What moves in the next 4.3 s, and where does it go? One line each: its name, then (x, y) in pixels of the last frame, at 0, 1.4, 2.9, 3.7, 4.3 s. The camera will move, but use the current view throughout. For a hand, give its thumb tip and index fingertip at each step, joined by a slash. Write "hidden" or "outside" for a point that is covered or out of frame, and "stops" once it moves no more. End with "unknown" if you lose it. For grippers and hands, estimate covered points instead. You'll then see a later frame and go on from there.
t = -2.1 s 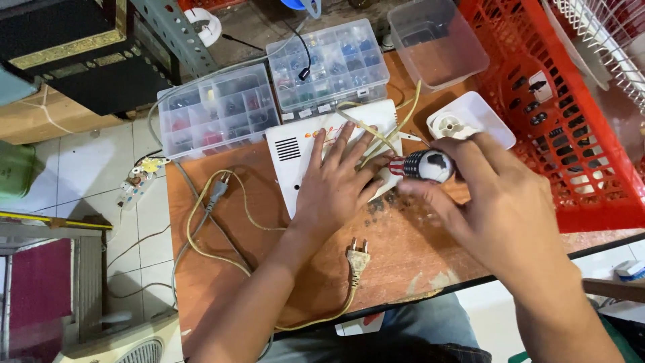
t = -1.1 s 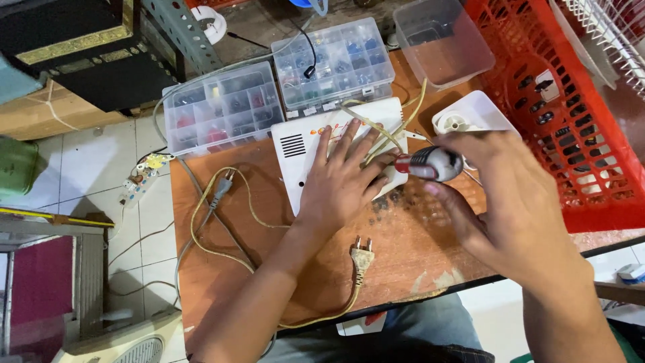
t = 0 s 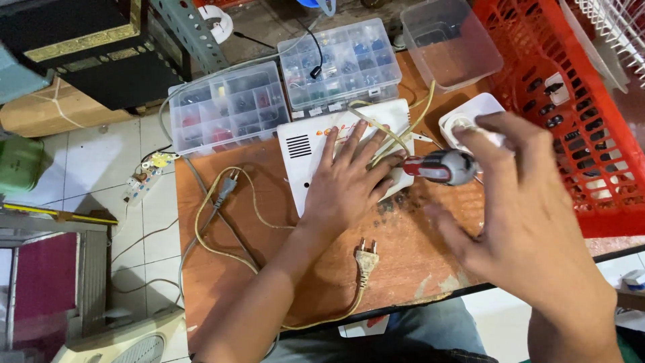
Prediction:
stars-and-stripes handled screwdriver: (431, 167) (433, 167) (430, 168) (426, 167) (418, 133)
left hand: (397, 180)/(392, 164) (396, 182)/(396, 158) (399, 182)/(388, 168) (387, 203)/(371, 191) (386, 198)/(381, 176)
right hand: (429, 210)/(463, 130) (424, 179)/(450, 148) (432, 184)/(482, 154) (433, 192)/(463, 161) (413, 144)/(443, 94)

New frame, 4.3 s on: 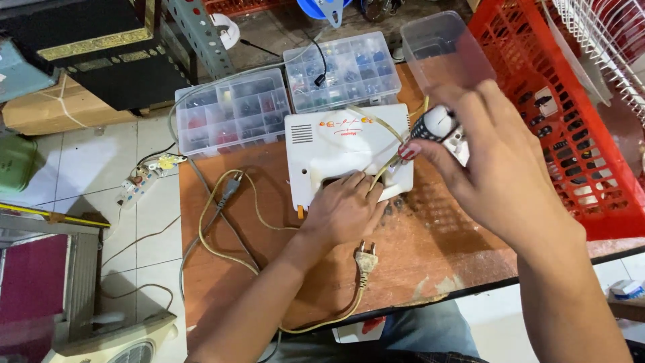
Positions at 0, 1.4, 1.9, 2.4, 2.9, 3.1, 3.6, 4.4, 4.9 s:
stars-and-stripes handled screwdriver: (419, 137) (430, 117) (423, 142) (416, 159) (415, 161) (417, 159) (412, 151) (412, 147) (411, 145)
left hand: (385, 201)/(381, 180) (383, 203)/(378, 184) (382, 206)/(379, 188) (380, 205)/(381, 188) (382, 207)/(380, 188) (379, 201)/(386, 175) (381, 202)/(376, 193) stops
right hand: (414, 148)/(443, 102) (443, 116)/(457, 70) (435, 148)/(450, 109) (427, 172)/(441, 143) (429, 172)/(445, 147) (430, 169)/(444, 141) (424, 158)/(428, 126) (408, 154)/(431, 130) (417, 141)/(427, 115)

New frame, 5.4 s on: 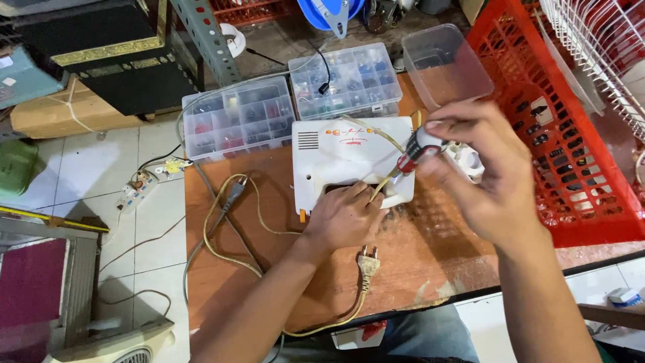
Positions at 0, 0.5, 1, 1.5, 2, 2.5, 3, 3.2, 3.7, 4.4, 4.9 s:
stars-and-stripes handled screwdriver: (414, 152) (420, 147) (444, 141) (437, 138) (323, 166) (296, 173) (295, 159) (299, 168) (295, 149) (295, 168) (285, 165)
left hand: (383, 209)/(378, 198) (382, 208)/(380, 193) (385, 212)/(381, 192) (393, 238)/(381, 213) (308, 195)/(309, 127) (306, 193)/(309, 131) (308, 191)/(304, 126) (310, 199)/(306, 130) (306, 191)/(305, 125) (308, 189)/(309, 131) (309, 191)/(308, 131)
right hand: (422, 157)/(429, 134) (407, 158)/(444, 115) (465, 145)/(496, 101) (472, 146)/(530, 90) (333, 169)/(346, 139) (286, 197)/(299, 153) (286, 173)/(283, 152) (278, 154)/(292, 170) (282, 149)/(304, 137) (338, 168)/(298, 155) (315, 161)/(275, 158)

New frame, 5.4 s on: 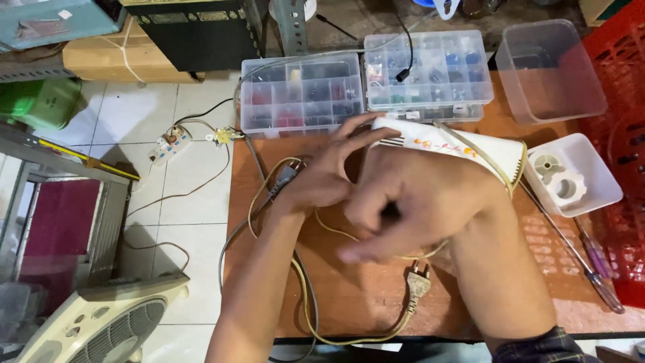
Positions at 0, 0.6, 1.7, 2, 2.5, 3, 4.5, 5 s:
stars-and-stripes handled screwdriver: (389, 210) (398, 171) (403, 167) (404, 171) (402, 171) (401, 176) (411, 185) (418, 172)
right hand: (348, 243)/(405, 220) (403, 195)/(419, 171) (417, 187)/(439, 174) (396, 191)/(445, 134) (397, 181)/(447, 171) (421, 198)/(391, 142) (431, 197)/(415, 180) (401, 216)/(412, 138)

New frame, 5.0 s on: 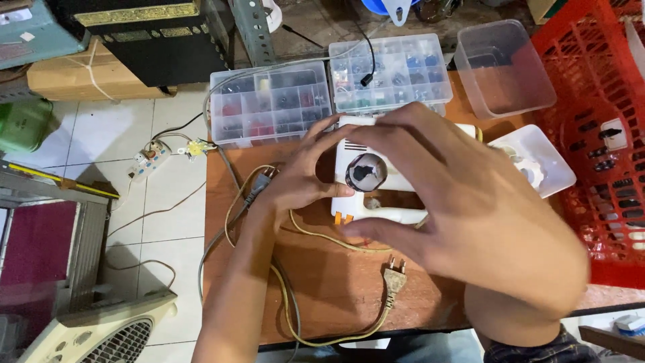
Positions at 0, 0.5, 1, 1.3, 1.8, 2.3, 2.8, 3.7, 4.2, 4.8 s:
stars-and-stripes handled screwdriver: (364, 173) (367, 163) (370, 165) (356, 174) (354, 182) (357, 168) (360, 172) (358, 177) stops
left hand: (355, 190)/(355, 126) (356, 190)/(357, 126) (356, 191)/(357, 127) (355, 189)/(357, 126) (353, 192)/(359, 128) (342, 181)/(355, 124) (353, 190)/(356, 125) (356, 191)/(358, 124) (356, 189)/(356, 123) (371, 182)/(335, 141)
right hand: (352, 215)/(355, 142) (359, 180)/(370, 143) (372, 177)/(375, 145) (356, 189)/(341, 158) (362, 195)/(363, 183) (326, 183)/(359, 147) (348, 198)/(367, 144) (376, 195)/(352, 158) (364, 200)/(345, 149) (379, 191)/(361, 165)

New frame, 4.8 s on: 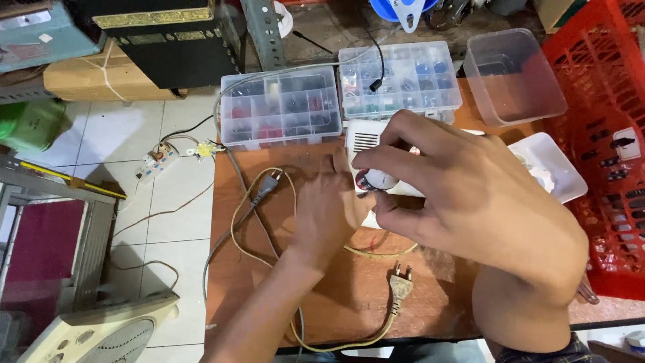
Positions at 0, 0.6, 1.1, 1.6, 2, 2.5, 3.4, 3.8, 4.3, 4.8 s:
white electric hand mixer with cord: (415, 174) (414, 173) (415, 171) (413, 168) (409, 168) (405, 164) (413, 159) (402, 169) (405, 172) (403, 159)
stars-and-stripes handled screwdriver: (372, 179) (392, 157) (533, 129) (550, 243) (456, 253) (458, 261) stops
left hand: (378, 187)/(343, 145) (360, 183)/(340, 158) (373, 190)/(344, 148) (377, 185)/(340, 143) (368, 178)/(338, 145) (367, 168)/(339, 146) (355, 194)/(351, 116) (386, 172)/(342, 118) (380, 183)/(348, 117) (379, 184)/(348, 126)
right hand: (387, 195)/(370, 168) (375, 177)/(388, 140) (529, 138)/(548, 91) (613, 227)/(622, 223) (482, 224)/(482, 209) (426, 181)/(441, 114) (429, 183)/(442, 91) (391, 208)/(414, 105) (401, 204)/(412, 98) (361, 217)/(404, 166)

